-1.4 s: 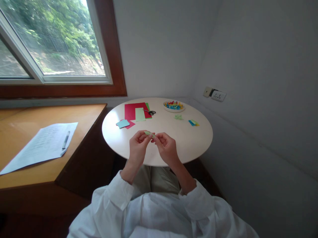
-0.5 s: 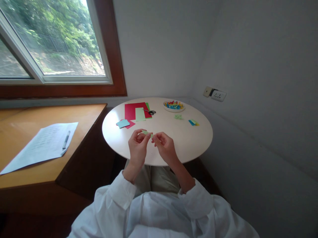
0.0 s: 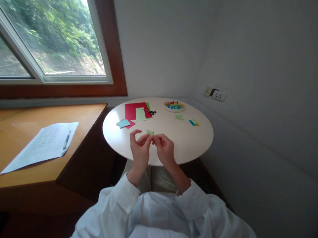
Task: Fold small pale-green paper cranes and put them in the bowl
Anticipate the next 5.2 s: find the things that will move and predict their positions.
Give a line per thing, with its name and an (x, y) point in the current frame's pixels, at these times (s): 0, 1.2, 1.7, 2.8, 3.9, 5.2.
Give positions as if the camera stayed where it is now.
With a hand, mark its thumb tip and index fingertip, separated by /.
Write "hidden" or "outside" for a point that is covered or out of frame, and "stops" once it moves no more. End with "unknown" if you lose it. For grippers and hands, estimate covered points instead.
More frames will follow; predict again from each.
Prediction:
small pale-green paper crane: (151, 133) (154, 135) (154, 136) (152, 137) (154, 137) (156, 129)
left hand: (152, 136)/(142, 132) (155, 138)/(155, 132) (155, 138)/(155, 134) (151, 135)/(152, 135) (154, 137)/(153, 135) (154, 128)/(155, 135)
right hand: (154, 135)/(152, 141) (156, 136)/(154, 137) (155, 137)/(153, 139) (155, 138)/(157, 137) (160, 131)/(158, 140) (154, 130)/(155, 127)

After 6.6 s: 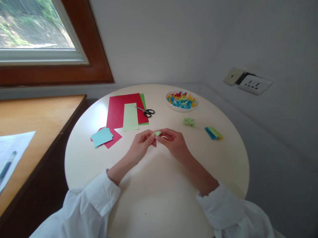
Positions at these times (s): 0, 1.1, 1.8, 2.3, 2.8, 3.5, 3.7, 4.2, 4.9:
left hand: (156, 134)/(156, 142) (157, 138)/(156, 137) (158, 137)/(157, 136) (156, 136)/(155, 136) (154, 136)/(153, 136) (152, 137)/(151, 138) (157, 136)/(154, 135) (158, 135)/(157, 140) (159, 135)/(158, 137)
right hand: (156, 138)/(155, 134) (155, 136)/(159, 135) (156, 135)/(159, 135) (156, 135)/(159, 135) (157, 135)/(157, 135) (156, 136)/(157, 135) (157, 135)/(160, 136) (161, 133)/(157, 134) (158, 136)/(161, 136)

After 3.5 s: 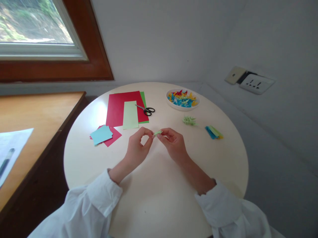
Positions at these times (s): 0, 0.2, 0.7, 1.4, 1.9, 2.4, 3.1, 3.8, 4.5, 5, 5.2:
left hand: (153, 136)/(151, 137) (158, 136)/(155, 134) (159, 135)/(157, 139) (160, 135)/(159, 137) (159, 137)/(159, 139) (159, 138)/(158, 140) (158, 137)/(155, 142) (157, 140)/(155, 144) (157, 141)/(156, 142) (156, 139)/(153, 141) (155, 138)/(153, 141)
right hand: (157, 135)/(158, 134) (158, 134)/(160, 136) (162, 132)/(158, 134) (159, 135)/(162, 135) (161, 136)/(163, 131) (160, 139)/(159, 134) (159, 137)/(160, 134) (159, 139)/(161, 138) (159, 138)/(162, 138) (159, 140)/(161, 141) (159, 141)/(161, 142)

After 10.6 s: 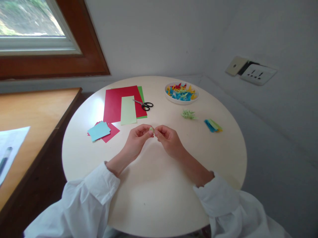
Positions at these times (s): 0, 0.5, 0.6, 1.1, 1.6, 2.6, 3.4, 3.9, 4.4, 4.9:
left hand: (155, 131)/(154, 131) (153, 129)/(153, 134) (153, 130)/(152, 133) (154, 130)/(155, 130) (151, 126)/(149, 134) (151, 126)/(149, 132) (150, 127)/(149, 134) (150, 128)/(149, 134) (148, 125)/(147, 129) (151, 126)/(150, 131)
right hand: (154, 131)/(155, 136) (154, 131)/(155, 136) (154, 131)/(156, 136) (151, 133)/(151, 131) (153, 134)/(153, 137) (155, 134)/(155, 135) (156, 132)/(156, 132) (155, 135)/(160, 133) (155, 134)/(160, 132) (155, 131)/(157, 137)

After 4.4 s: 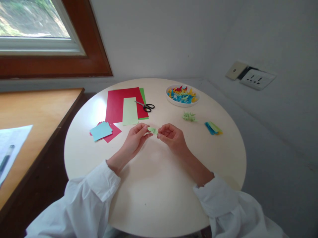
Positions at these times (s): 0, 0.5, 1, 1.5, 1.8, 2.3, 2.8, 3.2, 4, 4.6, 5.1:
small pale-green paper crane: (153, 130) (153, 132) (155, 135) (155, 133) (154, 134) (154, 135) (154, 135) (155, 133) (165, 126) (190, 121) (192, 123)
left hand: (150, 126)/(148, 130) (152, 127)/(152, 132) (156, 131)/(151, 141) (152, 129)/(149, 138) (152, 129)/(148, 138) (151, 130)/(147, 139) (151, 129)/(150, 139) (151, 128)/(151, 137) (149, 126)/(146, 132) (148, 127)/(144, 132) (147, 126)/(142, 131)
right hand: (156, 135)/(161, 133) (156, 132)/(158, 138) (156, 133)/(161, 144) (158, 131)/(161, 141) (158, 131)/(162, 142) (157, 133)/(162, 144) (158, 133)/(162, 144) (159, 130)/(161, 138) (168, 124)/(172, 132) (195, 121)/(193, 124) (197, 123)/(195, 126)

